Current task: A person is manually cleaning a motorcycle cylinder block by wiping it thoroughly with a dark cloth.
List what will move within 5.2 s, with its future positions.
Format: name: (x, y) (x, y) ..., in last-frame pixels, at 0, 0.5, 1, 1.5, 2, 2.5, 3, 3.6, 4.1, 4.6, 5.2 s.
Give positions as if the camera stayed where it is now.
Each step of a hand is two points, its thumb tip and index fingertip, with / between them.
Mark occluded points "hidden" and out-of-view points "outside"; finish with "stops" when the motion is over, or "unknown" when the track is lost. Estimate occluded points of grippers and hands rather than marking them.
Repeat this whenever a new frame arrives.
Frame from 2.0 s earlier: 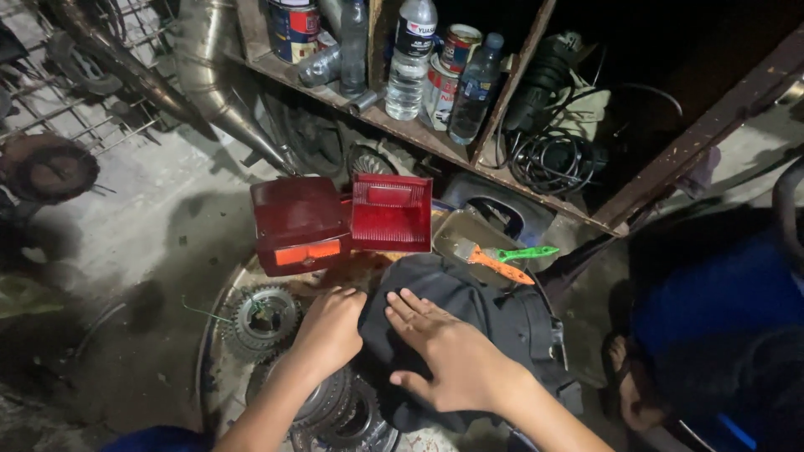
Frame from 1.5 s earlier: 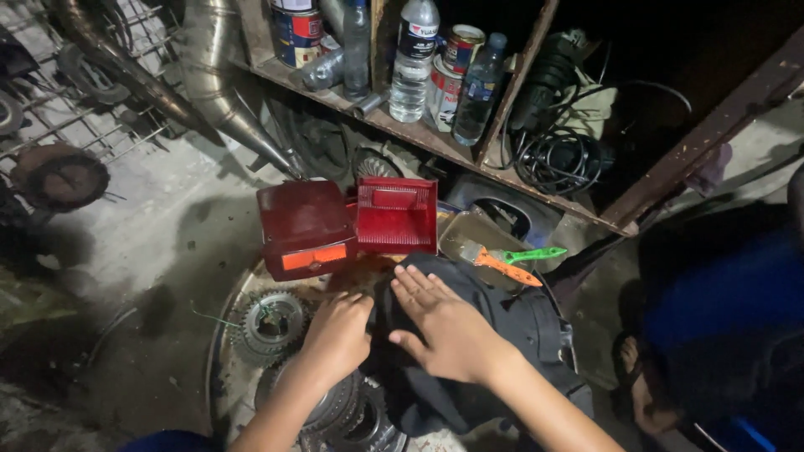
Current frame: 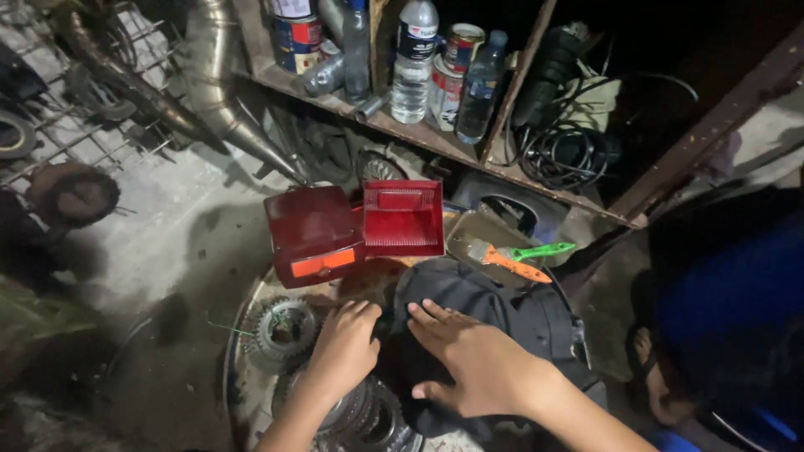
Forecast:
dark cloth: (484, 354) (493, 360) (486, 350) (474, 344) (470, 342) (491, 363) (471, 345) (479, 344) (464, 341) (472, 339) (477, 342)
left hand: (372, 339)/(378, 326) (383, 341)/(381, 324) (383, 339)/(379, 327) (379, 342)/(381, 324) (375, 336)/(379, 315) (387, 340)/(376, 327) (376, 336)/(377, 322) (385, 341)/(381, 316) (357, 325)/(374, 325) (379, 338)/(377, 323) (384, 341)/(375, 328)
right hand: (414, 393)/(408, 321) (451, 397)/(455, 335) (448, 354)/(461, 298) (411, 344)/(406, 285) (415, 360)/(407, 301) (441, 425)/(424, 348) (405, 348)/(394, 301) (434, 318)/(452, 275) (400, 359)/(398, 298) (400, 349)/(399, 293) (432, 328)/(447, 277)

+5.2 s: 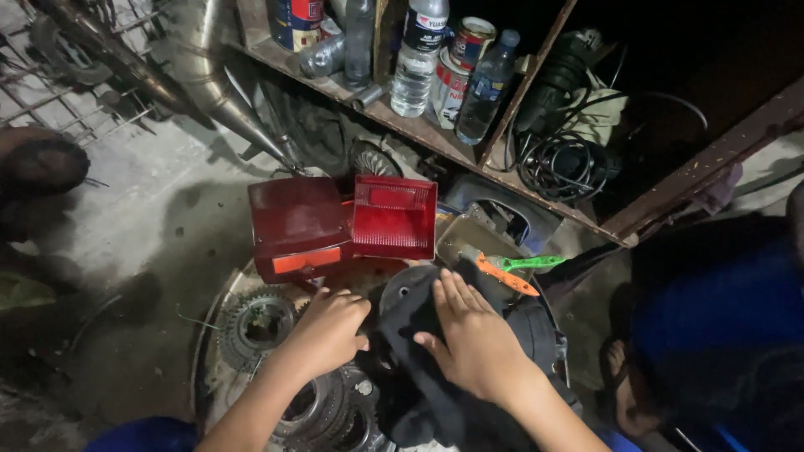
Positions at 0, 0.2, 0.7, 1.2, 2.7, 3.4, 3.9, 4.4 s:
left hand: (366, 345)/(358, 331) (364, 345)/(360, 329) (345, 329)/(357, 328) (347, 328)/(357, 333) (362, 343)/(357, 332) (350, 334)/(350, 336) (362, 339)/(359, 326) (357, 336)/(358, 328)
right hand: (418, 336)/(436, 284) (396, 337)/(411, 276) (386, 385)/(389, 311) (382, 390)/(388, 316) (407, 341)/(443, 281) (382, 364)/(389, 293) (396, 379)/(396, 315) (398, 340)/(395, 292)

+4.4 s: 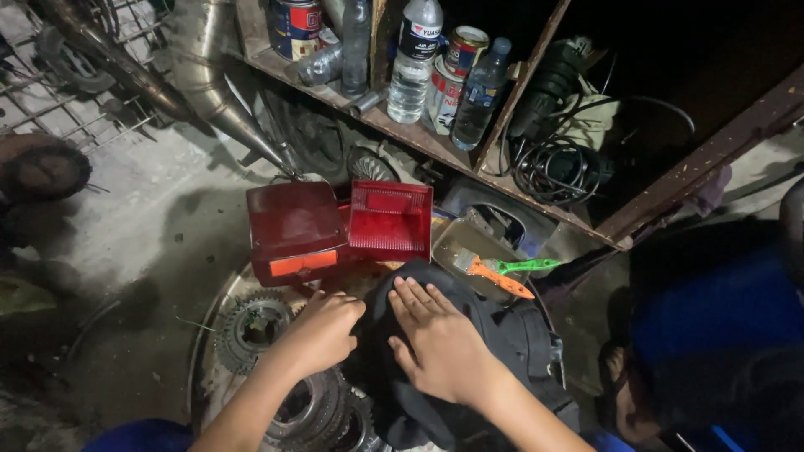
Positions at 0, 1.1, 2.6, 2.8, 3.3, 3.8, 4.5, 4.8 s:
left hand: (353, 339)/(353, 330) (344, 333)/(350, 334) (335, 328)/(352, 331) (333, 328)/(350, 334) (344, 333)/(350, 336) (363, 347)/(359, 325) (353, 338)/(352, 330) (358, 345)/(361, 319)
right hand: (392, 341)/(390, 294) (386, 364)/(394, 303) (374, 370)/(390, 303) (383, 389)/(396, 318) (394, 340)/(395, 292) (412, 331)/(417, 284) (383, 393)/(388, 330) (377, 363)/(379, 310)

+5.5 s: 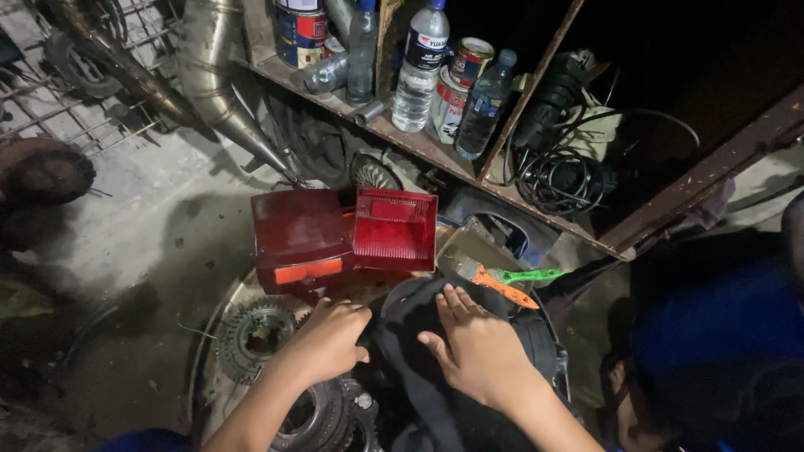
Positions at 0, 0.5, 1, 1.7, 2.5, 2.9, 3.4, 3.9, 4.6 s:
left hand: (368, 357)/(359, 344) (347, 341)/(354, 345) (362, 349)/(359, 337) (369, 357)/(361, 340) (347, 343)/(361, 341) (343, 337)/(356, 345) (366, 354)/(358, 345) stops
right hand: (423, 337)/(442, 297) (391, 369)/(396, 302) (391, 404)/(397, 332) (424, 333)/(441, 291) (399, 363)/(398, 306) (401, 368)/(397, 309) (419, 355)/(430, 300) (413, 399)/(439, 333) (407, 345)/(423, 286)

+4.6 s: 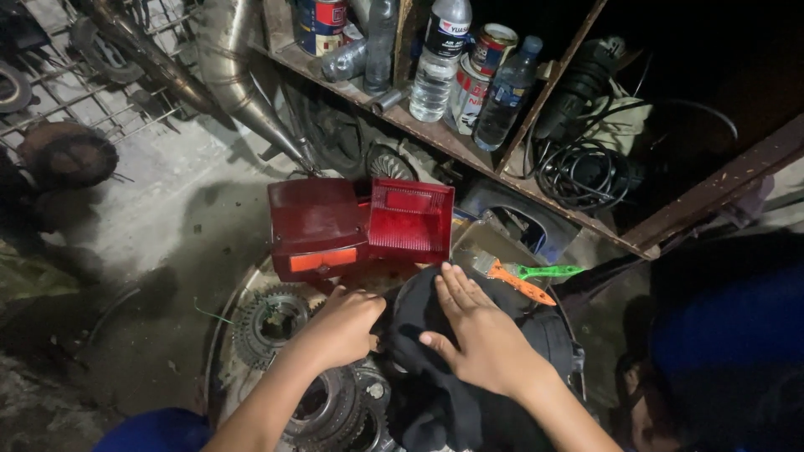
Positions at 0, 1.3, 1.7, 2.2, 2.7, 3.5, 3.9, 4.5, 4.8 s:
left hand: (383, 340)/(376, 332) (361, 332)/(368, 332) (358, 327)/(374, 330) (372, 336)/(373, 326) (368, 335)/(368, 331) (374, 336)/(373, 331) (370, 334)/(373, 325) (373, 338)/(372, 334) (375, 340)/(370, 333)
right hand: (421, 336)/(439, 278) (401, 343)/(424, 282) (411, 345)/(430, 291) (398, 365)/(405, 299) (390, 363)/(399, 298) (412, 420)/(408, 344) (396, 394)/(401, 321) (441, 330)/(455, 286) (435, 328)/(441, 277)

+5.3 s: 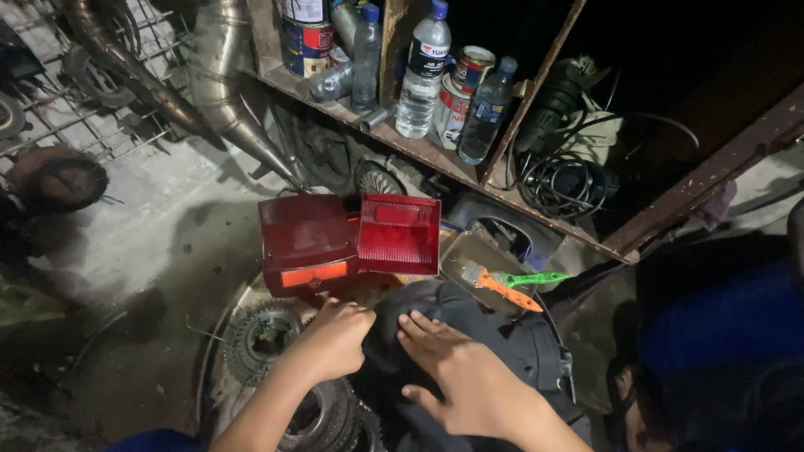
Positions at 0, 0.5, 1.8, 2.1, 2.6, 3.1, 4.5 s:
left hand: (347, 339)/(357, 346) (365, 348)/(363, 339) (369, 355)/(362, 343) (342, 340)/(351, 350) (353, 341)/(363, 341) (360, 345)/(360, 348) (353, 348)/(355, 346)
right hand: (405, 391)/(397, 335) (399, 410)/(398, 343) (404, 337)/(420, 284) (391, 368)/(393, 306) (411, 392)/(402, 343) (413, 342)/(418, 296) (390, 379)/(395, 305)

